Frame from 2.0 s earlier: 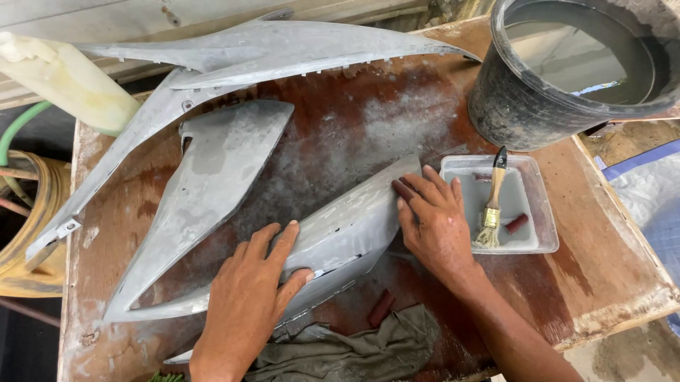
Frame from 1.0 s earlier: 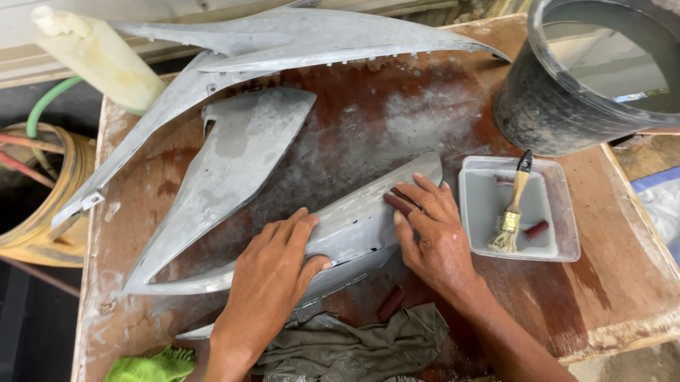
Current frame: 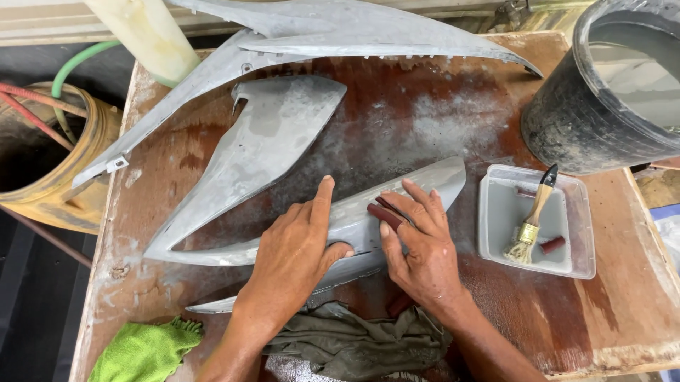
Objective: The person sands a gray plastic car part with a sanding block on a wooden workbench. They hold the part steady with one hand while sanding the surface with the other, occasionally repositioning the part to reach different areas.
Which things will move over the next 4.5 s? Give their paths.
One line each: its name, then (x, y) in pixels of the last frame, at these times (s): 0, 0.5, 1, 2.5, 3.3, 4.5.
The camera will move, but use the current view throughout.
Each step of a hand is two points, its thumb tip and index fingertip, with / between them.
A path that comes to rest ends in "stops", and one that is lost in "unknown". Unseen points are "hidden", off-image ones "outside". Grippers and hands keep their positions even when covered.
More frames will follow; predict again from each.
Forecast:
gray V-shaped plastic fairing panel: (342, 221) (340, 222) (337, 224) (351, 221) (381, 214) (362, 214)
maroon rolled sandpaper block: (386, 213) (370, 217) (356, 222) (403, 207) (455, 194) (518, 182)
left hand: (348, 250)/(324, 182) (344, 251)/(324, 178) (344, 257)/(320, 170) (350, 251)/(352, 211) (399, 245)/(391, 208) (464, 240)/(458, 199)
right hand: (384, 230)/(374, 214) (367, 233)/(356, 218) (355, 241)/(342, 225) (399, 220)/(391, 214) (450, 208)/(448, 188) (507, 196)/(504, 193)

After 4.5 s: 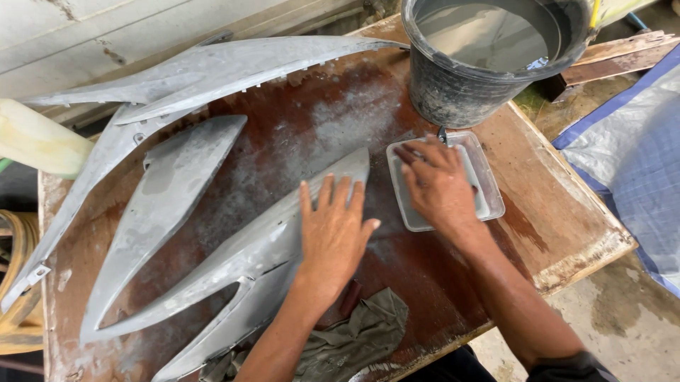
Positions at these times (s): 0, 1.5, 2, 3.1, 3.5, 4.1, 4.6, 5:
maroon rolled sandpaper block: (408, 152) (323, 184) (332, 182) (340, 203) (343, 202) (357, 193) (360, 190) (343, 205)
left hand: (375, 221)/(358, 187) (300, 223)/(275, 192) (299, 242)/(264, 205) (307, 263)/(274, 227) stops
right hand: (404, 167)/(402, 165) (325, 202)/(327, 199) (334, 199)/(335, 197) (351, 223)/(332, 201) (350, 223)/(331, 198) (365, 212)/(352, 188) (369, 208)/(356, 183) (355, 227)/(336, 205)

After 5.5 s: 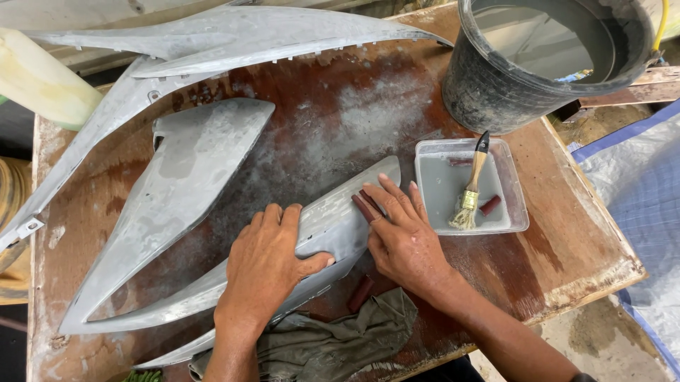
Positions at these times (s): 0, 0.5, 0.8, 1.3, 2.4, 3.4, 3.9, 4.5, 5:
gray V-shaped plastic fairing panel: (303, 229) (304, 230) (304, 231) (304, 230) (305, 229) (304, 229) (303, 230) (298, 231) (275, 252)
maroon rolled sandpaper block: (368, 206) (354, 205) (384, 176) (391, 158) (373, 166) (352, 185) (325, 200) stops
left hand: (331, 261)/(294, 215) (331, 261)/(294, 215) (331, 262)/(295, 214) (332, 260)/(295, 215) (333, 260)/(296, 214) (331, 261)/(294, 215) (324, 261)/(294, 217) (321, 261)/(289, 217) (275, 292)/(238, 258)
right hand: (377, 232)/(362, 214) (353, 233)/(347, 205) (382, 189)/(380, 170) (395, 164)/(397, 173) (377, 171)/(379, 182) (358, 201)/(345, 187) (330, 211)/(322, 204) (325, 212)/(324, 208) (328, 210)/(327, 207)

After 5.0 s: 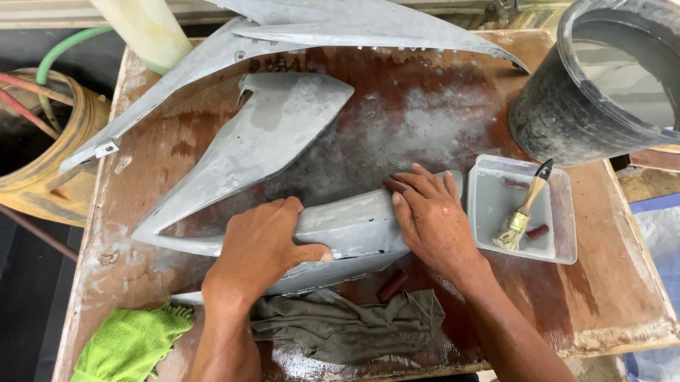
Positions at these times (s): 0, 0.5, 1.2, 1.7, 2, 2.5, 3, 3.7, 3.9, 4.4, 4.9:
gray V-shaped plastic fairing panel: (335, 223) (332, 220) (328, 224) (330, 225) (337, 225) (343, 224) (345, 223) (344, 223) (345, 221) (349, 217) (356, 214)
maroon rolled sandpaper block: (396, 186) (316, 210) (353, 213) (394, 216) (389, 218) (426, 212) (442, 207) (469, 198) (440, 202) (424, 201) (422, 193)
left hand: (328, 259)/(297, 220) (322, 261)/(294, 222) (329, 261)/(295, 220) (328, 260)/(294, 221) (341, 263)/(290, 233) (344, 262)/(292, 236) (345, 260)/(292, 231) (342, 260)/(289, 237) (341, 258)/(293, 231) (360, 257)/(328, 194) (367, 262)/(367, 195)
right hand: (396, 195)/(391, 193) (322, 224)/(315, 214) (352, 230)/(345, 216) (393, 228)/(386, 215) (387, 235)/(377, 213) (423, 228)/(415, 205) (437, 222)/(431, 201) (463, 210)/(463, 195) (434, 219)/(430, 196) (421, 219)/(415, 200) (421, 209)/(411, 189)

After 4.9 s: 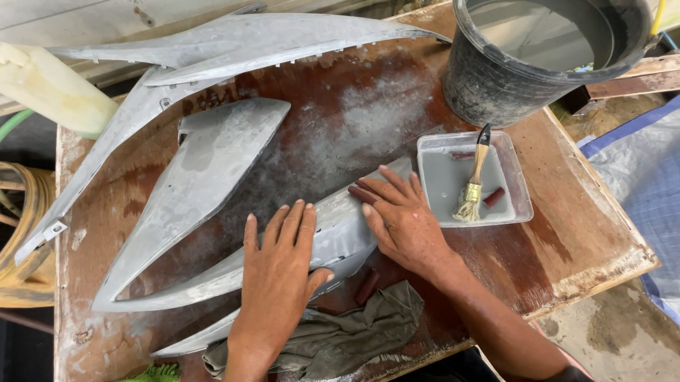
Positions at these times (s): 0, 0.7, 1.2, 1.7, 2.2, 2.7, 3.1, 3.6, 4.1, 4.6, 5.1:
gray V-shaped plastic fairing panel: (306, 233) (304, 233) (304, 234) (306, 231) (309, 229) (309, 228) (306, 230) (285, 242) (277, 240) (276, 247) (272, 250)
maroon rolled sandpaper block: (364, 194) (396, 183) (408, 182) (402, 196) (381, 218) (373, 227) (343, 245) (343, 253) (337, 249) (330, 252) (321, 251)
left hand: (331, 275)/(310, 212) (329, 275)/(314, 212) (329, 274)/(313, 211) (330, 273)/(313, 211) (330, 270)/(312, 207) (328, 271)/(310, 207) (323, 271)/(306, 210) (287, 294)/(263, 221) (284, 291)/(259, 218) (290, 298)/(262, 224) (293, 299)/(259, 227)
right hand: (367, 211)/(355, 193) (396, 198)/(390, 184) (407, 195)/(406, 184) (397, 212)/(397, 198) (371, 245)/(377, 202) (363, 254)/(367, 213) (340, 270)/(334, 230) (351, 265)/(327, 251) (346, 256)/(322, 248) (336, 260)/(326, 253) (330, 262)/(315, 254)

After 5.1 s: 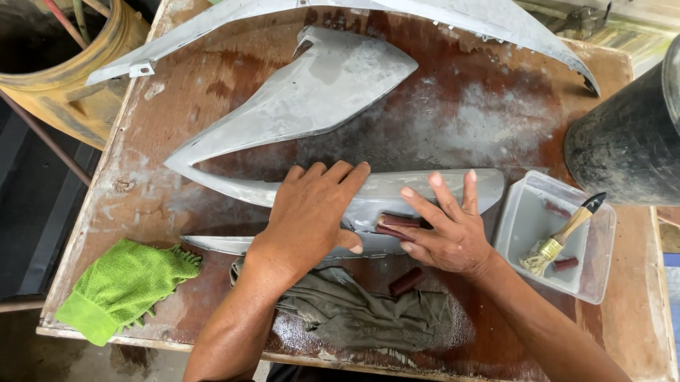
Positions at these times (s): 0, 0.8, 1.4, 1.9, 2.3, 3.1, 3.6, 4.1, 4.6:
gray V-shaped plastic fairing panel: (363, 196) (353, 191) (346, 192) stops
maroon rolled sandpaper block: (399, 225) (356, 215) (371, 217) (374, 213) (360, 208) (415, 209) (415, 210) (396, 212) (386, 210)
left hand: (355, 252)/(364, 169) (351, 248)/(340, 169) (343, 244)/(339, 173) stops
right hand: (403, 240)/(390, 225) (363, 228)/(357, 214) (373, 231)/(370, 218) (375, 227)/(371, 212) (366, 221)/(351, 204) (413, 224)/(400, 203) (413, 225)/(400, 204) (397, 226)/(383, 207) (387, 225)/(374, 206)

